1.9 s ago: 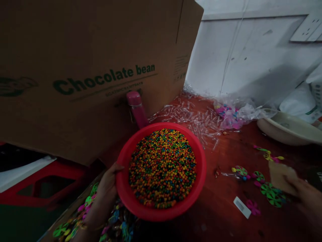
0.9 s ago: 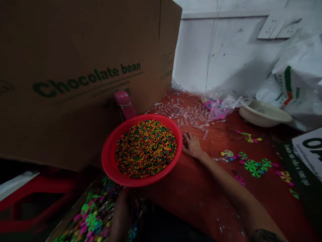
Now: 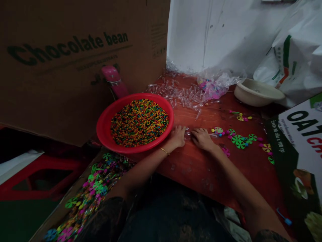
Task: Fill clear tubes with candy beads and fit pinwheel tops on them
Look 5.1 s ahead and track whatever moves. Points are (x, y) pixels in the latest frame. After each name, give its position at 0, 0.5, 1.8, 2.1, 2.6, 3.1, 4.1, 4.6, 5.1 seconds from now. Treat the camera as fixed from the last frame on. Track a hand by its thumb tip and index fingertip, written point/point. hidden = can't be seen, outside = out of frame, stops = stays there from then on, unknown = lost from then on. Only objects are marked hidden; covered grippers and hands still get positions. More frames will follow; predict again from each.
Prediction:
bunch of clear tubes: (188, 134) (185, 130) (188, 136) (182, 135) (182, 135) (182, 136) stops
bunch of clear tubes: hidden hidden hidden hidden hidden hidden (196, 107) (190, 110) (194, 110)
left hand: (183, 141)/(185, 130) (182, 134)/(184, 128) (191, 146)/(189, 135) (186, 138)/(184, 131) (187, 139)/(185, 133) (186, 140)/(186, 133) (185, 143)/(183, 134) stops
right hand: (192, 139)/(190, 133) (200, 137)/(200, 132) (182, 138)/(185, 131) (178, 139)/(180, 130) (186, 137)/(185, 135) (185, 137)/(184, 133) (196, 115)/(196, 114) (191, 112)/(191, 110) (195, 112)/(194, 111)

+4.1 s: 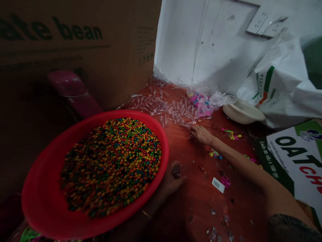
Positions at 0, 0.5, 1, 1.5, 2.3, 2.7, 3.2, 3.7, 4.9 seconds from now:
bunch of clear tubes: (176, 171) (176, 171) (178, 170) (178, 170) (189, 181) (190, 173) (184, 177) (195, 170) (183, 189)
bunch of clear tubes: (192, 126) (185, 129) (189, 129) (206, 140) (210, 170) (222, 150) (200, 145) (203, 161) (194, 177)
left hand: (184, 177)/(179, 164) (183, 178)/(181, 166) (183, 178)/(182, 167) (188, 179)/(184, 167) (206, 188)/(198, 181) (203, 181)/(193, 169) (191, 186)/(189, 174) (197, 186)/(198, 168) (189, 202)/(189, 182)
right hand: (192, 135)/(191, 134) (186, 131)/(185, 129) (190, 132)/(189, 130) (205, 134)/(202, 136) (207, 168)/(205, 165) (216, 150)/(215, 150) (204, 151)/(203, 146) (200, 161)/(198, 159) (187, 180)/(188, 173)

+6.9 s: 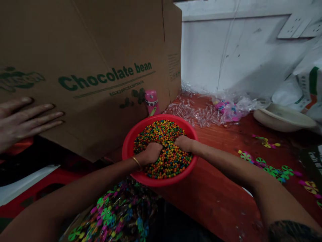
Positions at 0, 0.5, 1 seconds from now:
left hand: (159, 152)/(160, 152) (157, 161)/(162, 153) (160, 107)/(145, 103)

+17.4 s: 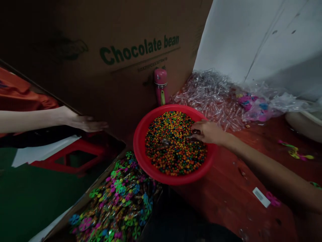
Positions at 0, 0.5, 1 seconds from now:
right hand: (194, 132)/(192, 128) (196, 139)/(192, 136) (201, 145)/(190, 137)

